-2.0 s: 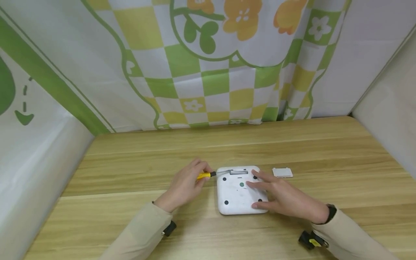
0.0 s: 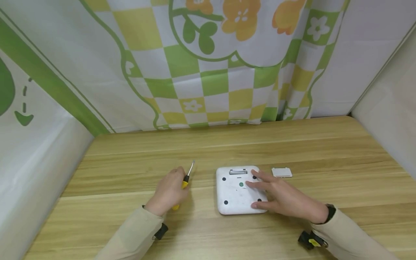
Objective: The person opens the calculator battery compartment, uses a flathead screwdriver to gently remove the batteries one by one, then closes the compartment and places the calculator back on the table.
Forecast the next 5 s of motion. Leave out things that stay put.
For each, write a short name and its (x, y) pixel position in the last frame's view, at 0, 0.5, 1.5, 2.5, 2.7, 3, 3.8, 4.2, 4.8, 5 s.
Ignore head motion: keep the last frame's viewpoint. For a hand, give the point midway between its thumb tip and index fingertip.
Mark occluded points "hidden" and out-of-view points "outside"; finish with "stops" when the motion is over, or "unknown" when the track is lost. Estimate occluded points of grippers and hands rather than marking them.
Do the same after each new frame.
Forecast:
yellow-handled screwdriver: (185, 184) (176, 190) stops
left hand: (180, 184) (173, 186) (170, 188) (189, 177) (201, 182) (213, 185) (224, 185) stops

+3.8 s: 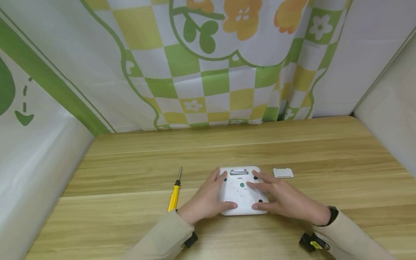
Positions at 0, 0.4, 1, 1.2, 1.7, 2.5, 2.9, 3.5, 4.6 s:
gray battery: (239, 173) (239, 173) (239, 173) (239, 173) (239, 173) (239, 171) (238, 172) hidden (248, 171)
right hand: (243, 193) (243, 193) (242, 188) (240, 185) (231, 176) (226, 173) (225, 172) (226, 170) (236, 170)

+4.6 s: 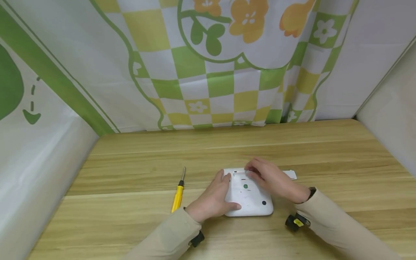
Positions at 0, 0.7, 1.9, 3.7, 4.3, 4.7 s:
gray battery: (252, 173) (266, 176) (284, 186) stops
right hand: (240, 171) (255, 175) (270, 184) (273, 186) (274, 179) (275, 175)

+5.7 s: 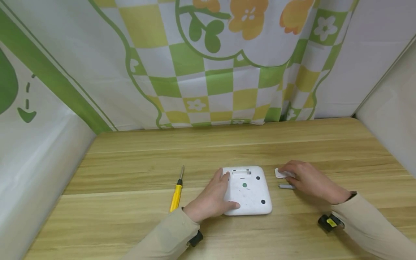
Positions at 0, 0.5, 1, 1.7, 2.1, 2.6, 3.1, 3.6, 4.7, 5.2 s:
white battery cover: (284, 173) (276, 170) (267, 167) (251, 170) (244, 172) stops
right hand: (275, 174) (268, 171) (259, 167) (244, 171) (238, 174) (235, 175) (235, 175) (236, 177) (237, 180) (242, 184)

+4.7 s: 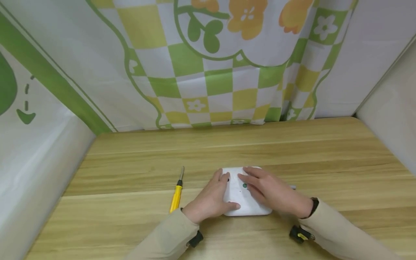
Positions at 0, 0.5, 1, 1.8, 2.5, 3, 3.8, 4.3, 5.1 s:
white calculator: (245, 191) (245, 191) (245, 191) (247, 190) (245, 187) (242, 184) stops
white battery cover: (241, 173) (241, 173) (242, 173) (244, 171) (243, 168) (241, 165) hidden hidden hidden
left hand: (228, 187) (225, 187) (222, 183) (216, 172) (223, 174) (228, 170) (230, 172) (235, 174) (232, 177)
right hand: (237, 180) (242, 184) (242, 186) (238, 177) (238, 175) (238, 172) (236, 171) (239, 170) (249, 171)

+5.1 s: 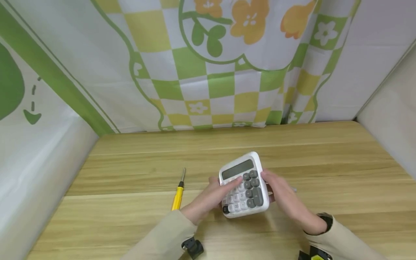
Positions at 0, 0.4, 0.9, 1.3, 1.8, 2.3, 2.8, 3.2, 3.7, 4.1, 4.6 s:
left hand: (234, 179) (225, 183) (220, 184) (218, 186) (219, 187) (219, 189) (219, 189) (219, 188) (222, 186) stops
right hand: (250, 172) (254, 171) (254, 173) (254, 175) (247, 179) (249, 184) (249, 183) (249, 183) (246, 181) stops

